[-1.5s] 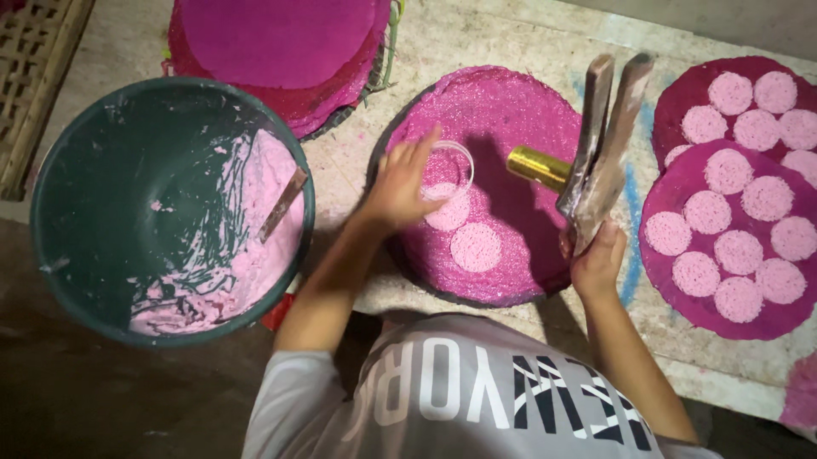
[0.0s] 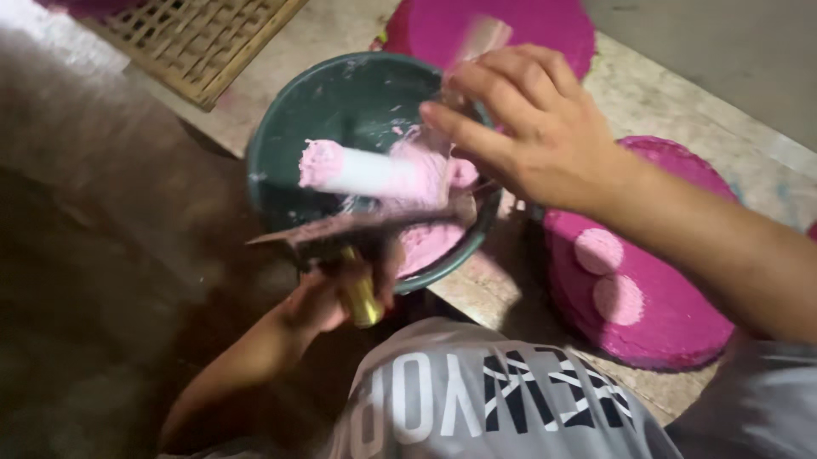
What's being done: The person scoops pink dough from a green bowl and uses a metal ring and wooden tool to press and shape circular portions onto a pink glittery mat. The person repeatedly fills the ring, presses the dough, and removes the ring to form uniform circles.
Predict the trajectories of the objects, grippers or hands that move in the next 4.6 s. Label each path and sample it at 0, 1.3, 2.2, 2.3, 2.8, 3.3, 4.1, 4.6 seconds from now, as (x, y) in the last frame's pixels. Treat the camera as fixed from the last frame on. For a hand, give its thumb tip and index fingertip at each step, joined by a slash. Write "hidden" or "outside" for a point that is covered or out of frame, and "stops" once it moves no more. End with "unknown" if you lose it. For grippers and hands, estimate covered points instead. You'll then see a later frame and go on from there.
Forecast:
wooden dough press with brass barrel: (377, 214) (269, 242) (254, 215) (261, 213) (268, 184) (364, 189) (308, 151) (309, 149)
wooden spatula: (470, 194) (474, 126) (460, 159) (452, 172) (458, 211) (484, 144) (415, 204) (427, 198)
left hand: (355, 235)/(323, 198) (313, 245)/(306, 227) (298, 225)/(301, 222) (298, 222)/(302, 220) (298, 195)/(279, 177) (368, 212)/(361, 155) (331, 158)/(279, 113) (325, 158)/(287, 116)
right hand: (489, 162)/(463, 134) (485, 138)/(484, 134) (471, 185)/(466, 179) (463, 193)/(466, 185) (471, 223)/(454, 217) (466, 181)/(443, 159) (437, 228)/(419, 196) (445, 215)/(429, 191)

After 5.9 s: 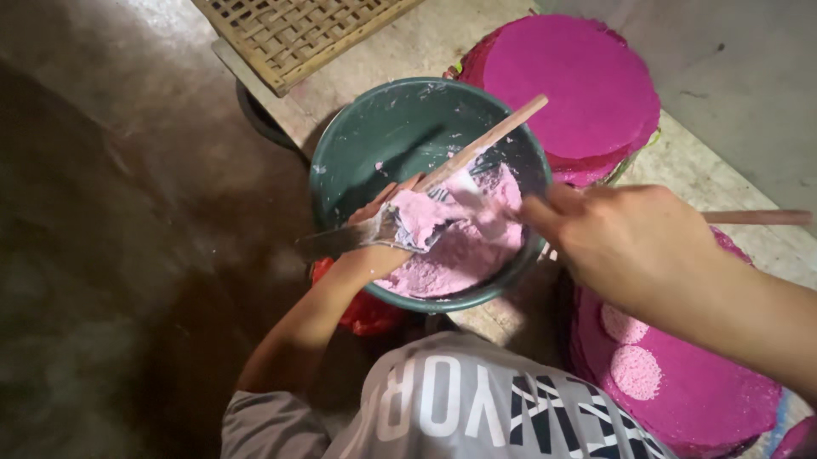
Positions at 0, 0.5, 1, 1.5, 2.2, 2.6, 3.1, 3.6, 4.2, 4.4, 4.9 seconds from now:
wooden dough press with brass barrel: (411, 210) (405, 210) (389, 194) (361, 155) (389, 165) (387, 170) (342, 147) (697, 327) (777, 440) (762, 418) (761, 402)
wooden spatula: (600, 217) (567, 243) (549, 242) (439, 255) (470, 217) (503, 211) (512, 232) (544, 244) stops
pink glittery mat on round black tray: (677, 338) (677, 338) (677, 338) (677, 338) (677, 338) (677, 338) (677, 338) (677, 338) (677, 338) (677, 338) (630, 309)
left hand: (430, 229)/(427, 189) (422, 219)/(415, 185) (392, 201)/(380, 161) (382, 165)/(333, 117) (398, 174)/(359, 116) (385, 169)/(367, 125) (377, 184)/(346, 130) (604, 353)/(624, 299) outside/(759, 420) (741, 424)/(775, 388) (578, 238)/(584, 225)
right hand: (575, 234)/(530, 203) (522, 264)/(498, 238) (520, 258)/(507, 232) (471, 266)/(453, 232) (488, 235)/(475, 208) (521, 232)/(499, 225) (533, 247)/(511, 217) outside outside outside/(733, 434) outside/(744, 424)

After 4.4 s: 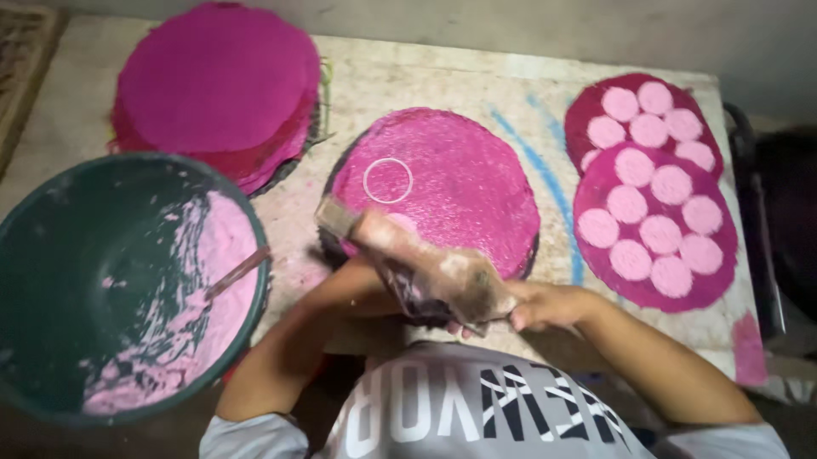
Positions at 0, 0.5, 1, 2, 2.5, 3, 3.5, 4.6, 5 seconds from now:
wooden dough press with brass barrel: (440, 274) (475, 240) (513, 214) (410, 251) (412, 216) (392, 223) (378, 210) (422, 200) (497, 200)
thin metal ring: (388, 181) (388, 181) (390, 237) (404, 248) stops
pink glittery mat on round black tray: (434, 204) (413, 214) (432, 212) (423, 203) stops
left hand: (429, 292)/(442, 240) (310, 204)/(311, 187) (372, 266)/(325, 235) (285, 195)/(355, 161) (308, 184)/(319, 173) (304, 189)/(311, 185) (283, 170)/(299, 168) (345, 198)/(351, 169) (403, 274)/(393, 214)
right hand: (493, 333)/(448, 293) (482, 313)/(482, 261) (504, 284)/(497, 247) (478, 261)/(456, 298) (456, 207)/(474, 258) (426, 216)/(464, 267) (417, 219)/(437, 243) (463, 229)/(451, 245) (531, 242)/(489, 239)

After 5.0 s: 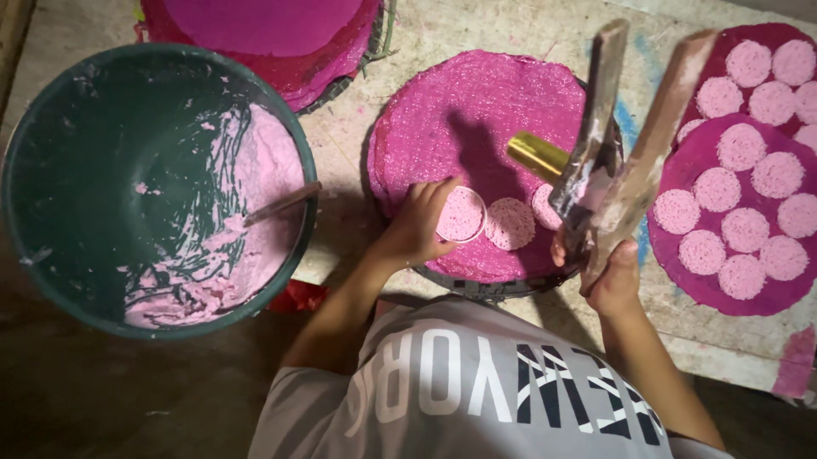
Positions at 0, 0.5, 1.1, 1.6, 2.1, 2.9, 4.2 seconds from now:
wooden dough press with brass barrel: (600, 185) (624, 181) (480, 149) (441, 153) (424, 134) (447, 127) (592, 137)
thin metal ring: (458, 214) (437, 158) (431, 172) (431, 172) (431, 172) (431, 172) (436, 160)
left hand: (456, 243)/(458, 175) (440, 193)/(425, 120) (341, 77)/(386, 83) (319, 94)/(350, 109) (307, 68)/(338, 90) (340, 60)/(367, 77) (416, 181)/(430, 149)
right hand: (638, 248)/(573, 226) (666, 247)/(596, 215) (525, 151)/(523, 200) (481, 152)/(507, 191) (468, 144)/(488, 171) (491, 131)/(506, 157) (617, 185)/(563, 189)

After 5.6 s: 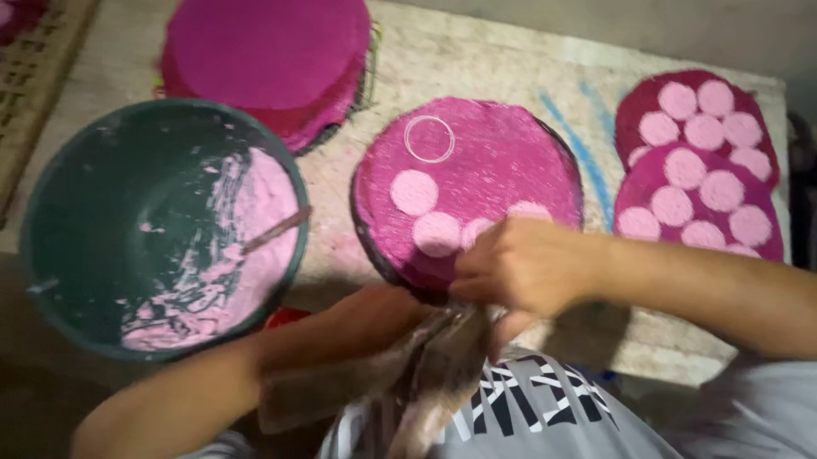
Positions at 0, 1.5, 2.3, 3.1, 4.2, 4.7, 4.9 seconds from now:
wooden dough press with brass barrel: (434, 363) (145, 317) (116, 308) (151, 276) (55, 270) (155, 269) (116, 270)
wooden spatula: (274, 231) (303, 181) (266, 202) (213, 255) (254, 223) (222, 247) (233, 219)
left hand: (432, 347)/(444, 342) (172, 306)/(154, 290) (157, 310)/(130, 286) (152, 285)/(156, 265) (101, 272)/(95, 255) (153, 277)/(148, 256) (130, 279)/(127, 253)
right hand: (498, 364)/(482, 302) (268, 200)/(284, 196) (242, 217)/(240, 211) (161, 296)/(130, 279) (179, 262)/(167, 249) (166, 290)/(137, 275) (167, 267)/(148, 245)

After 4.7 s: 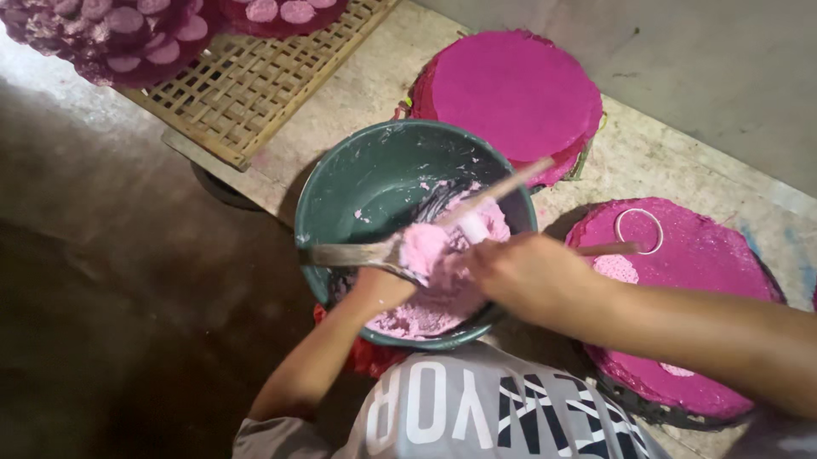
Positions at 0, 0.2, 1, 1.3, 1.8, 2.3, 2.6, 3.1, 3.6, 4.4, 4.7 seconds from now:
wooden dough press with brass barrel: (424, 245) (408, 234) (410, 226) (334, 194) (345, 185) (333, 142) (478, 225) (645, 381) (734, 346) outside (811, 366)
thin metal ring: (638, 231) (638, 231) (638, 231) (638, 231) (638, 231) (638, 231) (638, 231) (638, 231) (638, 231) (638, 231) (621, 264)
wooden spatula: (536, 258) (580, 242) (506, 245) (541, 214) (449, 230) (456, 263) (509, 257) stops
pink glittery mat on round black tray: (674, 309) (674, 309) (674, 309) (674, 309) (674, 309) (674, 309) (674, 309) (674, 309) (674, 309) (626, 311) (660, 313)
left hand: (425, 251)/(420, 231) (419, 246)/(418, 223) (412, 254)/(407, 199) (367, 205)/(364, 187) (378, 196)/(357, 159) (359, 178)/(345, 154) (460, 274)/(475, 267) (593, 385)/(614, 357) (674, 365)/(724, 342) (562, 237)/(561, 232) (565, 288)/(559, 278)
right hand: (494, 273)/(470, 251) (530, 259)/(513, 234) (448, 247)/(435, 233) (508, 236)/(484, 210) (472, 252)/(459, 232) (479, 272)/(465, 257) (527, 227)/(523, 190) (736, 421)/(789, 393) (777, 445)/(726, 383) (782, 449)/(755, 403) (776, 443)/(751, 393)

